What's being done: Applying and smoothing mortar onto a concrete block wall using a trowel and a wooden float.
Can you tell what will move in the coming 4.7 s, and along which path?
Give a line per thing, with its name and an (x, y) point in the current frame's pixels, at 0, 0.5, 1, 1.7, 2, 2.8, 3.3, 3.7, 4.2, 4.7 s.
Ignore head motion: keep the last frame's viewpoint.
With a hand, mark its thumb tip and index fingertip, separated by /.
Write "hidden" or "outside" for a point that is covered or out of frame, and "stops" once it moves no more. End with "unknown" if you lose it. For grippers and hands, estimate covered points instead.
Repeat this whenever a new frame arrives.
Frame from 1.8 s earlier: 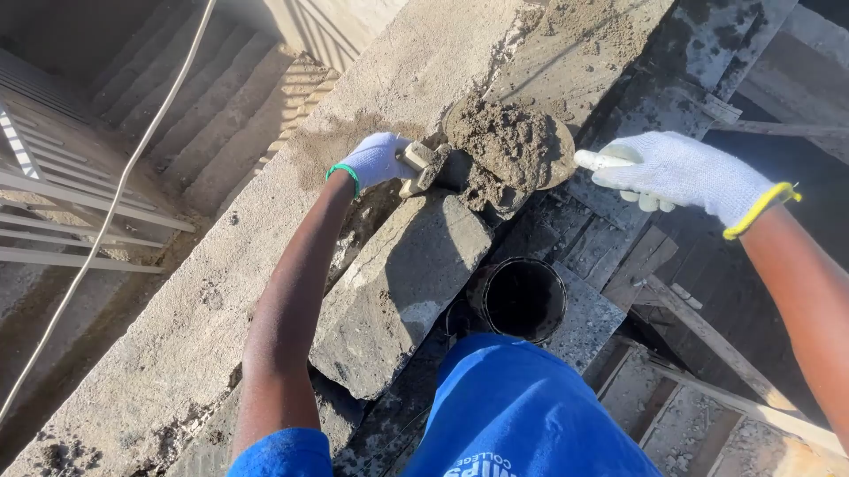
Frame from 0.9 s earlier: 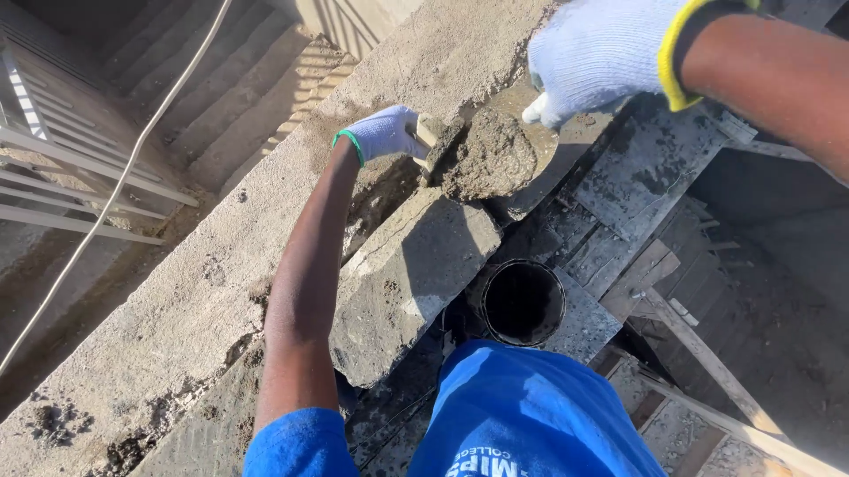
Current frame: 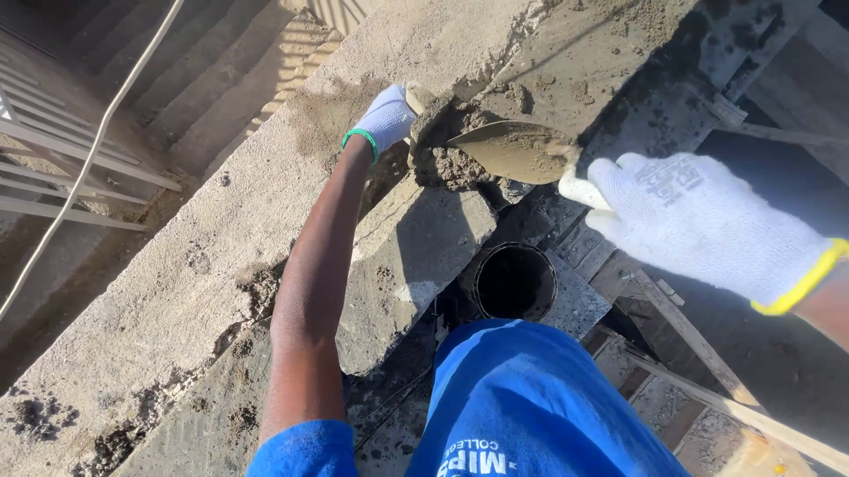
steel trowel with white handle: (533, 154) (517, 192) (557, 158) (518, 212) (512, 206) (529, 216) (498, 257) (497, 236) (518, 221) (549, 238)
right hand: (596, 211)/(619, 199) (532, 259)/(541, 229) (584, 269)/(601, 226) (539, 304)/(542, 252) (523, 297)/(534, 256) (546, 298)/(550, 248) (542, 352)/(544, 314) (512, 328)/(513, 306) (529, 298)/(537, 316) (576, 316)/(571, 334)

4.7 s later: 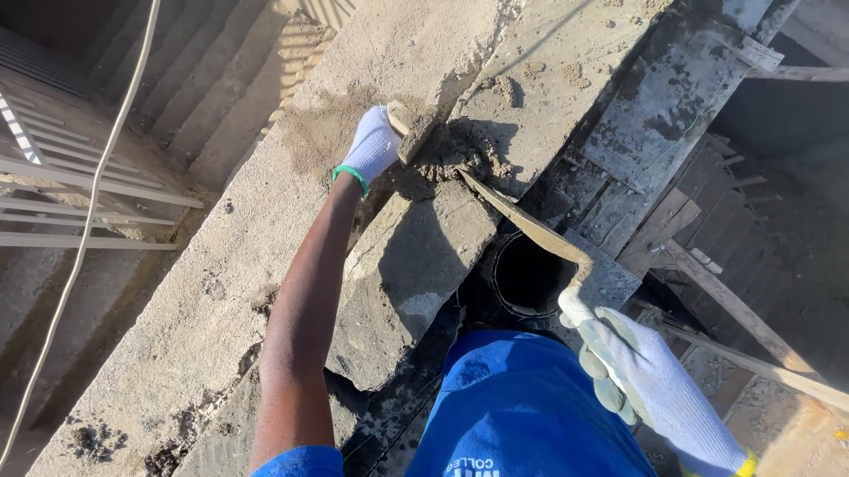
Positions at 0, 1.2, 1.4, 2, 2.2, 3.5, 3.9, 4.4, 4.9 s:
steel trowel with white handle: (547, 238) (514, 221) (525, 229) (484, 266) (438, 263) (513, 222) (524, 215) (510, 210) (534, 212)
right hand: (580, 318)/(577, 337) (532, 294)/(527, 305) (553, 308)/(545, 332) (533, 357)/(526, 346) (487, 344)/(487, 310) (561, 284)/(528, 286) (563, 289)/(530, 285) (553, 295)/(525, 289) (578, 295)/(586, 303)

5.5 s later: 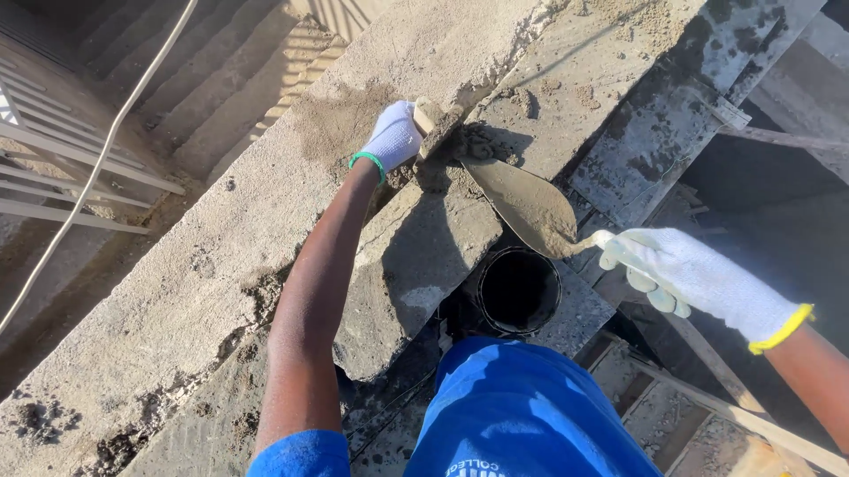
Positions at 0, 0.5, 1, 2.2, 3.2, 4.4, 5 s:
steel trowel with white handle: (537, 215) (527, 210) (511, 221) (564, 134) (535, 184) (531, 215) (510, 213)
left hand: (414, 128)/(422, 135) (416, 128)/(420, 123) (418, 127)/(425, 126) (411, 130)/(412, 118) (410, 120)/(411, 119) (420, 119)/(418, 119) (421, 125)/(427, 116)
right hand: (606, 233)/(610, 274) (567, 261)/(578, 295) (556, 271)/(582, 299) (631, 148)/(658, 192) (576, 244)/(599, 247) (583, 276)/(594, 259) (539, 270)/(562, 276)

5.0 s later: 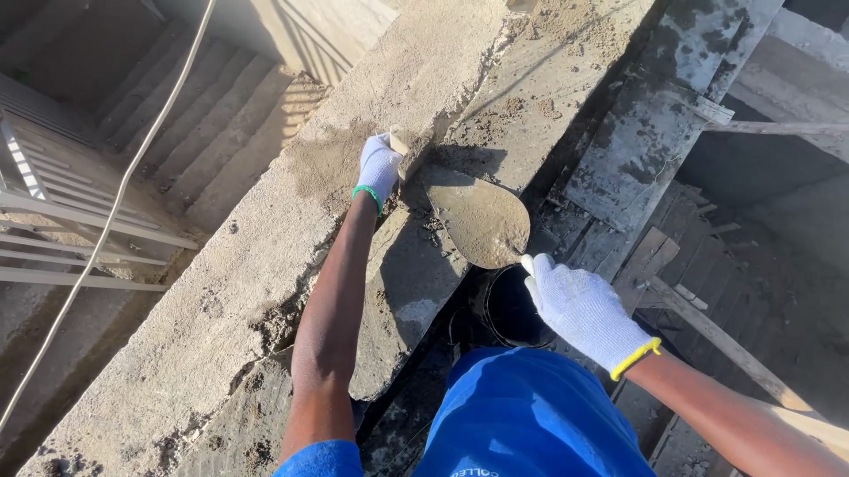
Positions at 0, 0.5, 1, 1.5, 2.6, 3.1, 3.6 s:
steel trowel with white handle: (488, 225) (493, 238) (518, 186) (495, 295) (588, 362) (724, 335) (614, 280)
small wooden float: (410, 150) (407, 124) (391, 150) (408, 149) (413, 213) (372, 178) (408, 262)
left hand: (404, 157)/(410, 148) (386, 124)/(391, 114) (379, 158)/(387, 141) (392, 156)/(403, 140) (408, 205)/(414, 184) (374, 203)/(376, 197) (375, 250)/(389, 247)
right hand: (521, 275)/(546, 279) (544, 302)/(558, 288) (564, 238)/(571, 233) (565, 336)/(562, 335) (604, 441)/(590, 424) (741, 450)/(700, 425) (601, 373)/(610, 351)

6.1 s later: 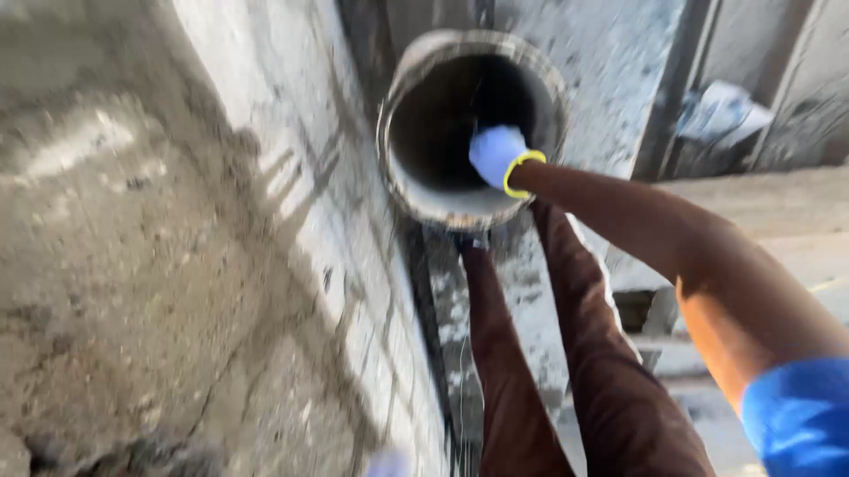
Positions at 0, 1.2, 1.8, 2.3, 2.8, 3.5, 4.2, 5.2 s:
steel trowel with white handle: (478, 119) (516, 154) (512, 158) (509, 161) (483, 177) (621, 335) hidden hidden
round mortar bucket: (471, 130) (515, 156) (513, 152) (517, 157) (504, 155) (459, 184) stops
left hand: (446, 403)/(407, 371) (492, 161)/(462, 145) (477, 167)/(456, 151) (460, 164)/(443, 143) (434, 155)/(423, 141) outside outside outside
right hand: (488, 153)/(490, 159) (532, 179)/(536, 181) (517, 146)/(518, 154) (514, 170)/(515, 172) (512, 220)/(523, 217) (745, 420)/(766, 431) unknown

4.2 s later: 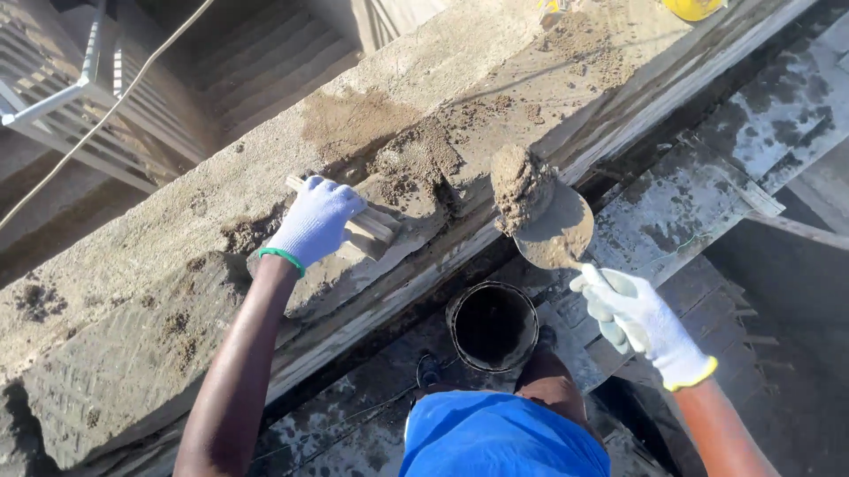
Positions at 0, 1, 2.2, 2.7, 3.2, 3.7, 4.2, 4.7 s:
steel trowel with white handle: (554, 228) (568, 169) (552, 89) (476, 73) (452, 126) (447, 131) (462, 137) (465, 119)
small wooden float: (361, 221) (447, 294) (462, 208) (462, 207) (468, 216) stops
left hand: (348, 233)/(355, 213) (457, 302)/(446, 290) (474, 215)/(454, 220) (475, 216)/(456, 220) (472, 216)/(455, 220) (470, 215)/(453, 216) stops
right hand: (581, 279)/(577, 297) (658, 204)/(633, 179) (615, 6)/(597, 12) outside/(458, 6) (396, 83)/(410, 78) (357, 74)/(367, 98) (350, 88)/(368, 113) (327, 83)/(353, 108)

